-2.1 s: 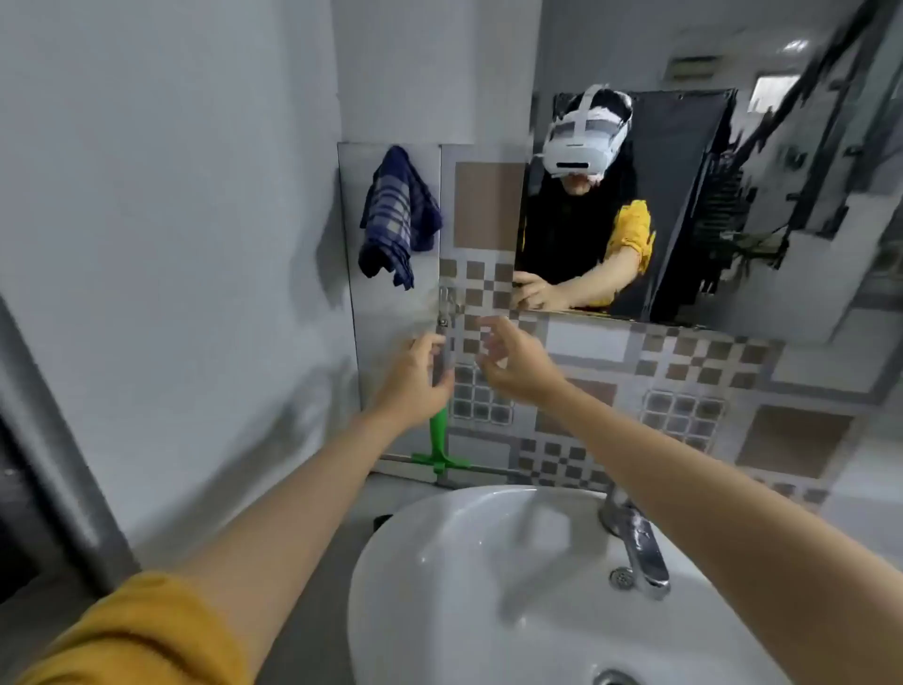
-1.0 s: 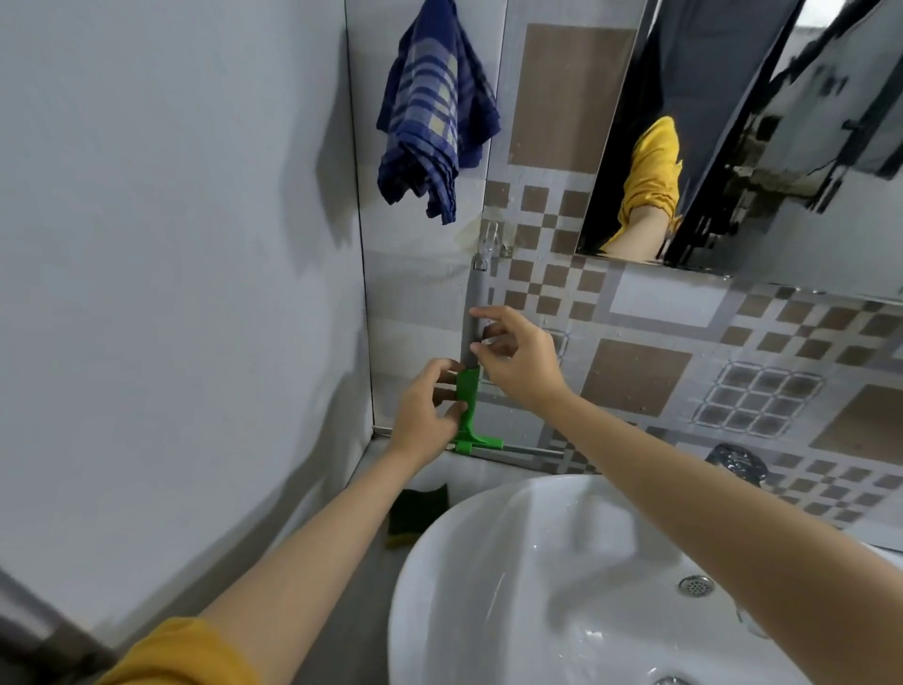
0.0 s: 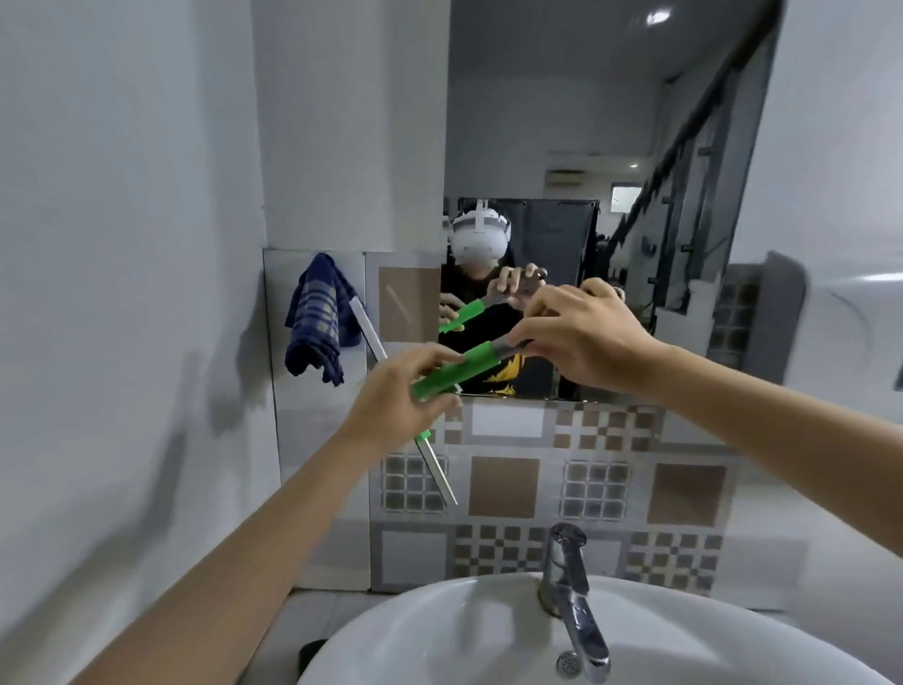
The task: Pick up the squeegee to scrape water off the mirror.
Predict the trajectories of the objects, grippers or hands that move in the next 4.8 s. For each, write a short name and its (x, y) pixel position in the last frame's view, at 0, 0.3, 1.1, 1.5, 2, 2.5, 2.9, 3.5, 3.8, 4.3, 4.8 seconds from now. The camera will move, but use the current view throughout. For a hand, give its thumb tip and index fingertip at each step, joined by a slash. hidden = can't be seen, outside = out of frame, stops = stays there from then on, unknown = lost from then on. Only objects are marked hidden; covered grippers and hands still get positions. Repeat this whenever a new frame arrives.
green and grey squeegee: (463, 367) (523, 337) outside outside outside outside outside outside outside (754, 52) (691, 81)
left hand: (458, 400)/(463, 361) (503, 354)/(522, 322) (487, 209)/(457, 139) (464, 239)/(454, 163) (464, 248)/(453, 172) (462, 244)/(452, 172) (459, 242)/(451, 172) (445, 247)/(445, 179) (453, 244)/(447, 177) (465, 250)/(451, 185) (448, 284)/(451, 207)
right hand: (527, 349)/(510, 340) (585, 339)/(566, 321) outside outside outside outside outside (806, 3)/outside (857, 26)/(862, 14) (759, 101)/(755, 103) (680, 130)/(677, 127)

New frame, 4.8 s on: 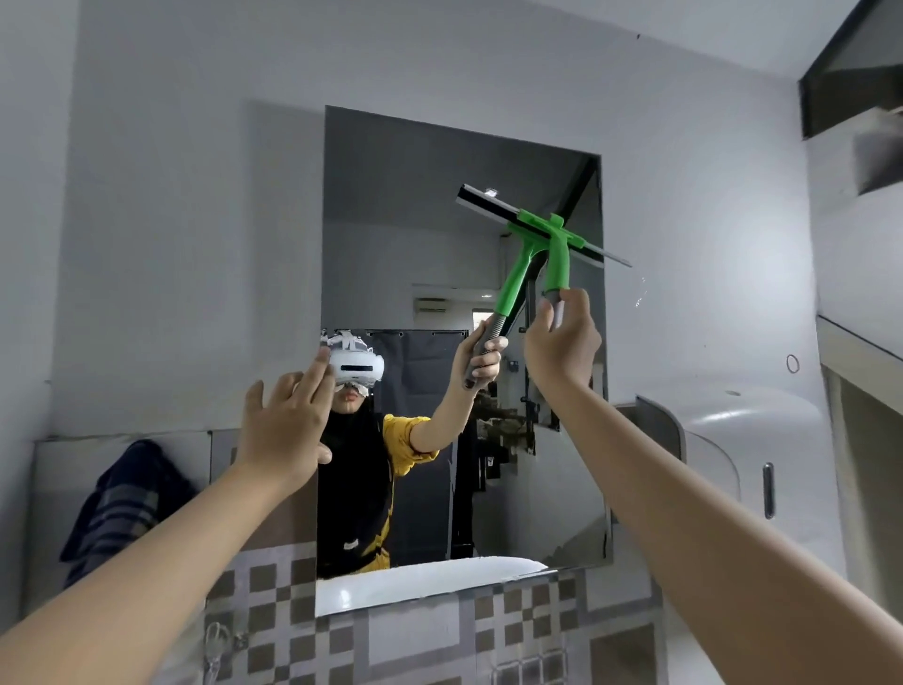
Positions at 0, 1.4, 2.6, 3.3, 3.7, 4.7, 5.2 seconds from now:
green and grey squeegee: (557, 263) (441, 306) (553, 327) (598, 371) (567, 377) (418, 416) (456, 417)
left hand: (328, 461)/(329, 370) (310, 510)/(310, 411) (309, 507)/(311, 409) (304, 513)/(307, 413) (322, 477)/(319, 395) (314, 548)/(309, 450) (311, 573)/(314, 485)
right hand: (556, 302)/(552, 299) (470, 369)/(471, 340) (597, 378)/(593, 353) (610, 423)/(605, 411) (561, 416)/(564, 411) (419, 489)/(432, 457) (499, 499)/(494, 453)

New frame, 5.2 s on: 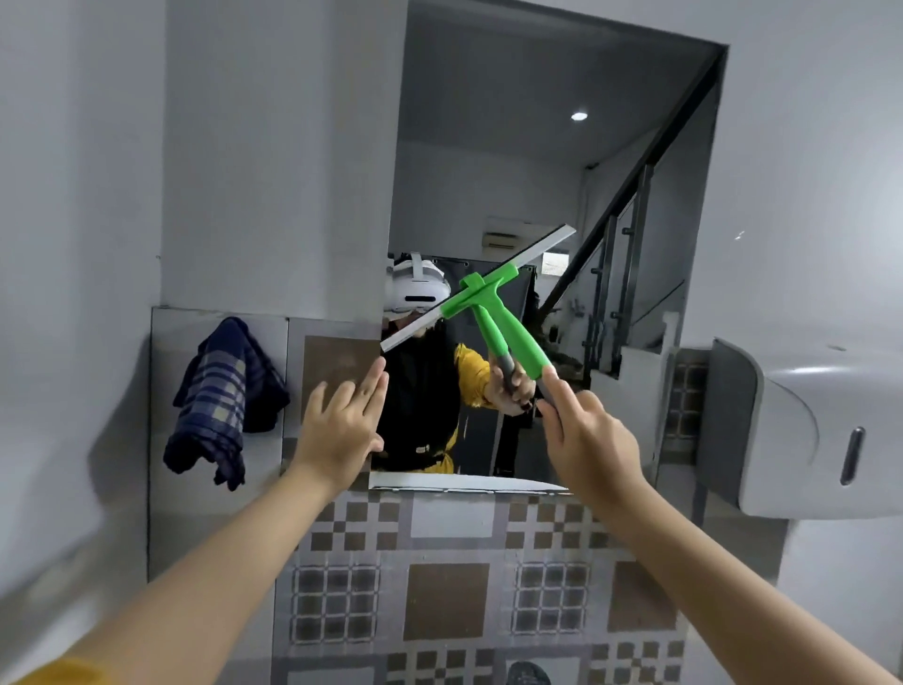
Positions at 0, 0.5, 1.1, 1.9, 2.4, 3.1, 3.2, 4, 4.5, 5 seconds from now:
green and grey squeegee: (514, 332) (584, 358) (682, 409) (635, 433) (535, 439) (455, 449) (456, 453) (502, 449) (552, 458) (613, 479)
left hand: (368, 453)/(375, 380) (368, 450)/(375, 381) (364, 457)/(374, 388) (370, 458)/(377, 383) (361, 487)/(370, 401) (365, 487)/(367, 407) (364, 486)/(367, 408) (368, 485)/(359, 424) (376, 498)/(381, 425) (373, 494)/(378, 425)
right hand: (546, 416)/(548, 371) (634, 427)/(629, 391) (729, 473)/(727, 443) (628, 478)/(639, 472) (503, 465)/(517, 468) (429, 497)/(433, 497) (431, 508)/(438, 501) (524, 544)/(527, 495) (605, 555)/(593, 500) (655, 544)/(653, 511)

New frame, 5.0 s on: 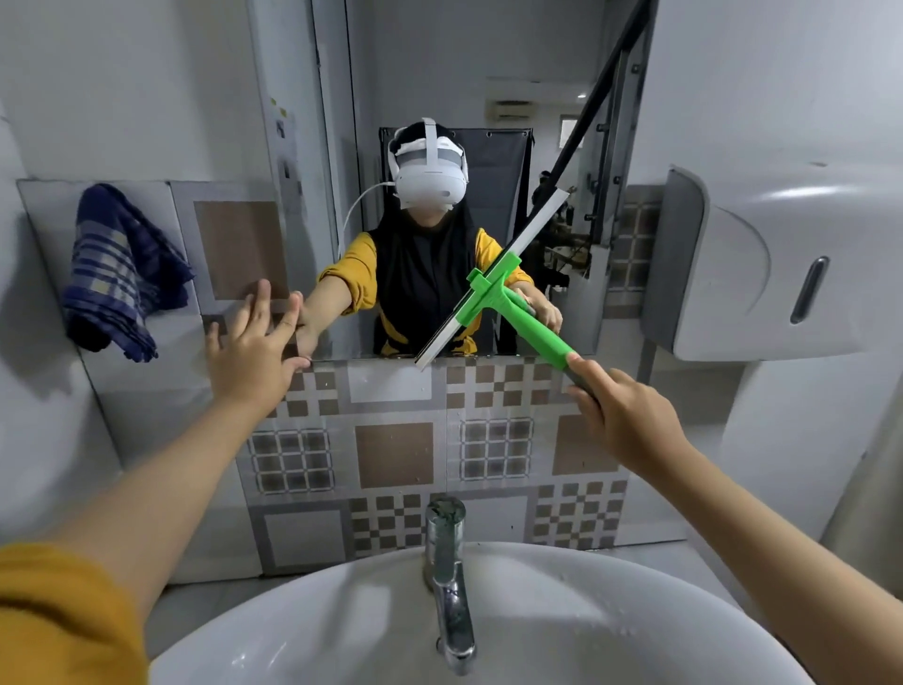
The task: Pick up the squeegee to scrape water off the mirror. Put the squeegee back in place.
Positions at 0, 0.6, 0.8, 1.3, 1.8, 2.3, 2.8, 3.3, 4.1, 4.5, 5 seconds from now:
green and grey squeegee: (533, 332) (541, 334) (545, 333) (561, 357) (528, 379) (483, 383) (434, 372) (352, 388) (330, 422) (334, 442) (287, 449)
left hand: (305, 365)/(297, 297) (300, 371)/(296, 303) (300, 372)/(296, 304) (300, 374)/(296, 307) (303, 369)/(297, 304) (299, 369)/(294, 302) (298, 367)/(294, 303) (295, 369)/(286, 305) (263, 371)/(254, 300) (259, 372)/(252, 302) (294, 377)/(304, 346)
right hand: (570, 391)/(572, 360) (581, 378)/(569, 339) (589, 377)/(579, 338) (590, 412)/(593, 370) (534, 424)/(546, 395) (479, 414)/(504, 397) (433, 404)/(458, 388) (348, 420)/(382, 403) (333, 472)/(360, 437) (347, 489)/(365, 452) (341, 503)/(354, 453)

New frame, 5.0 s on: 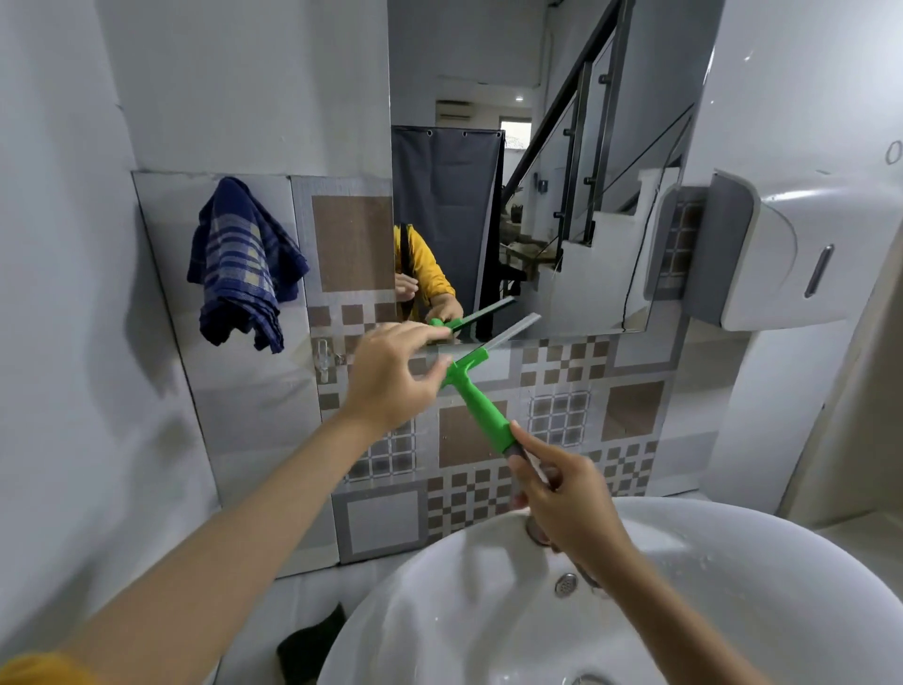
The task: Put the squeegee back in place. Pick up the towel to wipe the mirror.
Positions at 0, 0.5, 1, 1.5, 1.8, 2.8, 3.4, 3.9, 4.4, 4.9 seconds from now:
green and grey squeegee: (485, 414) (507, 420) (459, 414) (379, 438) (339, 445) (340, 480) stops
blue plaid towel: (243, 264) (243, 264) (243, 264) (243, 264) (243, 264) (243, 264) (243, 264) (237, 268) (224, 243) (271, 242)
left hand: (450, 356)/(451, 328) (503, 429)/(517, 411) (464, 440)/(465, 416) (394, 457)/(386, 431) (356, 456)/(336, 436) (343, 491)/(327, 470) (206, 196)/(210, 189) (216, 182)/(226, 180) (208, 133)/(214, 102) (266, 82)/(300, 68)
right hand: (512, 462)/(511, 419) (564, 431)/(537, 406) (505, 371)/(509, 326) (399, 375)/(408, 318) (344, 384)/(344, 333) (332, 426)/(331, 387) (270, 217)/(263, 192) (237, 207)/(237, 184) (235, 154)/(240, 121) (347, 167)/(364, 117)

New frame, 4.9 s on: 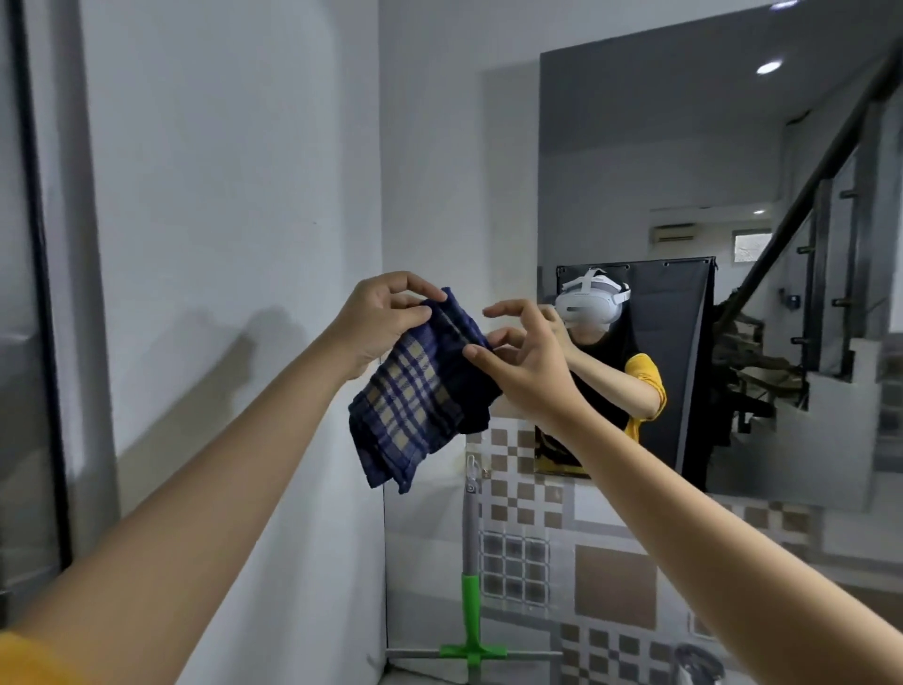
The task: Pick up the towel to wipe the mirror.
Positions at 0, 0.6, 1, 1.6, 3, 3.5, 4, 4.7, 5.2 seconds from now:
blue plaid towel: (420, 391) (605, 418) (663, 426) (646, 434) (623, 109) (571, 95) (806, 59) (704, 117) (598, 172)
left hand: (429, 308)/(444, 301) (587, 347)/(607, 315) (633, 362)/(635, 325) (638, 367)/(657, 356) (574, 286)/(545, 204) (565, 296)/(532, 224) (559, 325)/(546, 211) (561, 327)/(542, 220) (548, 362)/(531, 281)
right hand: (466, 350)/(483, 318) (640, 388)/(647, 333) (698, 389)/(697, 342) (659, 406)/(661, 373) (598, 109)/(620, 58) (537, 100)/(543, 56) (770, 37)/outside (665, 101)/(708, 57) (559, 198)/(556, 157)

